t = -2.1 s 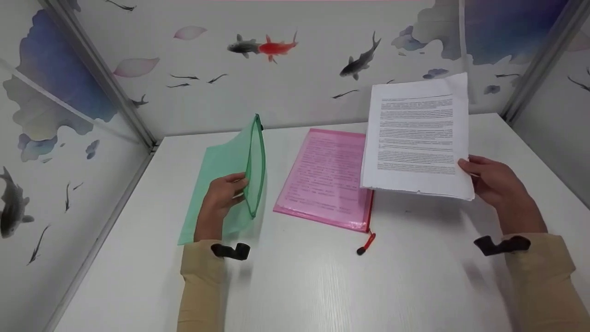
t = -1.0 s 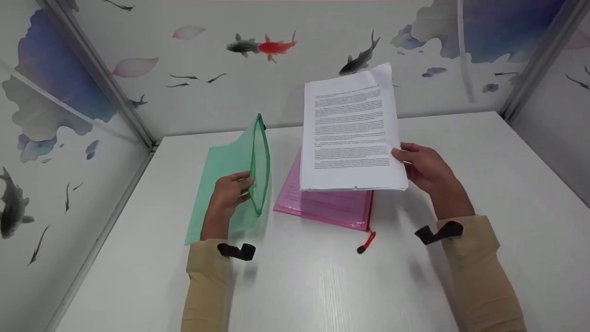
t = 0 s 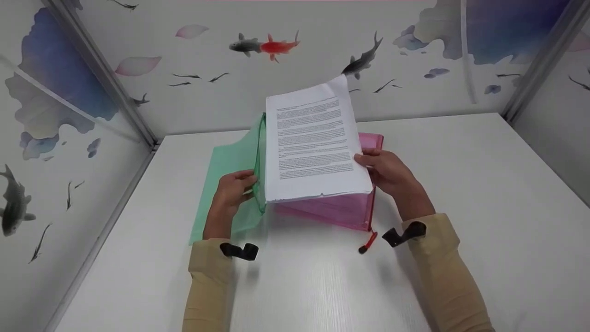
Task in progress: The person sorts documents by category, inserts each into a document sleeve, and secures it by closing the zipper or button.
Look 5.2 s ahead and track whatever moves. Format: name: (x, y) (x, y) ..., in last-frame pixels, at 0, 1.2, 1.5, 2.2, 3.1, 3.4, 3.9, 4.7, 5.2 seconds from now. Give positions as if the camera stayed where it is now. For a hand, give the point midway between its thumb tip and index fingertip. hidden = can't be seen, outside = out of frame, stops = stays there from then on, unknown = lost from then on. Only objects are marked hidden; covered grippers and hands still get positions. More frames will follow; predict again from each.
stack of white printed papers: (313, 142) (308, 158) (310, 159) (313, 160) (315, 167) (314, 168) (308, 169) (305, 166) (301, 167)
left hand: (261, 175) (261, 175) (260, 175) (270, 180) (278, 185) (280, 184) (272, 179) stops
right hand: (357, 154) (350, 165) (351, 165) (353, 162) (353, 158) (346, 161) (345, 164) (342, 165) (333, 167)

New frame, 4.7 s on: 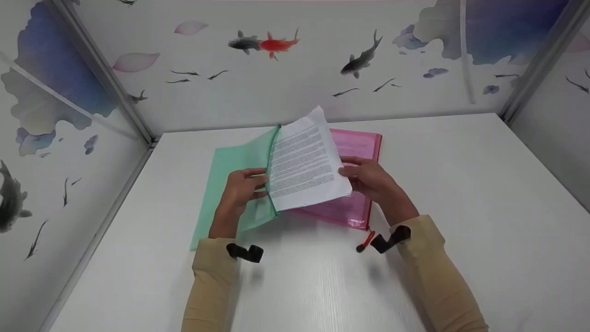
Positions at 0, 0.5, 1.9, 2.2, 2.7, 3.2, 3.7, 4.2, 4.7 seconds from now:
green translucent zip document sleeve: (239, 165) (242, 165) (242, 165) (243, 165) (245, 163) (246, 164) (250, 163) (253, 161) (256, 161)
stack of white printed papers: (303, 164) (300, 166) (290, 170) (289, 171) (287, 171) (283, 172) (282, 174) (279, 172) (281, 168)
right hand: (340, 164) (332, 166) (311, 176) (308, 178) (303, 179) (297, 179) (289, 179) (284, 181) (283, 183)

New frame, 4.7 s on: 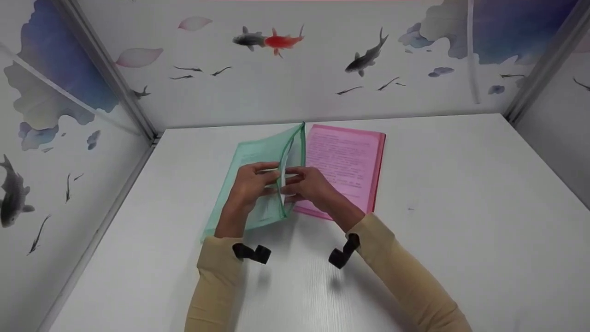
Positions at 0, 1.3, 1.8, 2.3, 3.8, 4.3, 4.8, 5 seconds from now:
green translucent zip document sleeve: (260, 159) (259, 163) (260, 163) (262, 166) (266, 182) (265, 184) stops
stack of white printed papers: (285, 166) (281, 179) (280, 176) (284, 179) (272, 177) (270, 179) stops
left hand: (284, 170) (274, 174) (272, 174) (277, 176) (301, 209) (301, 218) stops
right hand: (286, 180) (307, 163) (312, 140) (310, 124) (316, 135) (316, 132) (315, 127) (313, 127)

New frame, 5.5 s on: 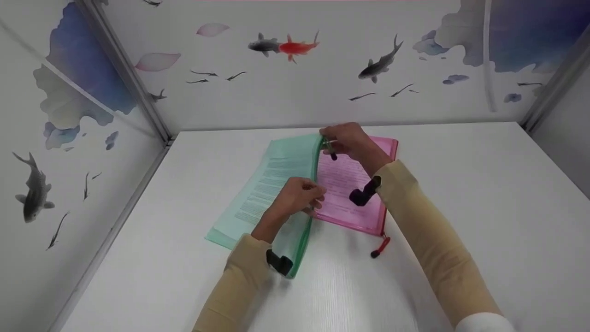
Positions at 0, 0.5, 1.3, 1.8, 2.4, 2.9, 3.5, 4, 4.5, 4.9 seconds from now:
green translucent zip document sleeve: (268, 194) (267, 195) (267, 194) (268, 195) (268, 195) (272, 195) (277, 193) (281, 189) (286, 189) (287, 191)
stack of white printed papers: (272, 188) (270, 189) (270, 189) (271, 190) (271, 190) (275, 189) (280, 188) (284, 185) (288, 185) (289, 188)
left hand: (329, 193) (337, 164) (340, 160) (341, 165) (336, 173) (333, 181) (330, 194) (326, 204) (320, 219) (315, 234)
right hand: (325, 134) (326, 135) (325, 136) (329, 135) (330, 136) (334, 133) (337, 131) (337, 130) stops

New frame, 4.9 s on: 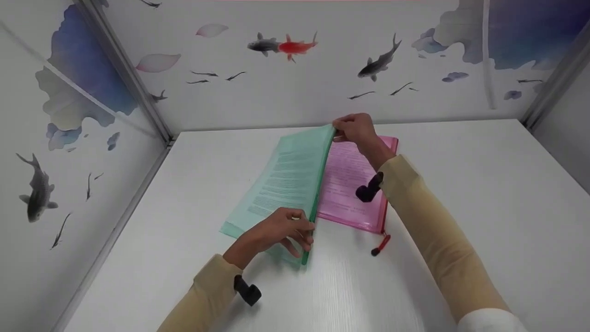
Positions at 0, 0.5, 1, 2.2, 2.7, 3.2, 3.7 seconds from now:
green translucent zip document sleeve: (287, 190) (287, 189) (289, 189) (284, 189) (277, 187) (269, 185) hidden
stack of white printed papers: (289, 186) (289, 186) (290, 186) (286, 187) (279, 185) (270, 183) hidden
left hand: (316, 232) (310, 249) (306, 273) (293, 275) (296, 243) (297, 237) unknown
right hand: (338, 124) (336, 121) (338, 119) (332, 118) (311, 118) (301, 152) unknown

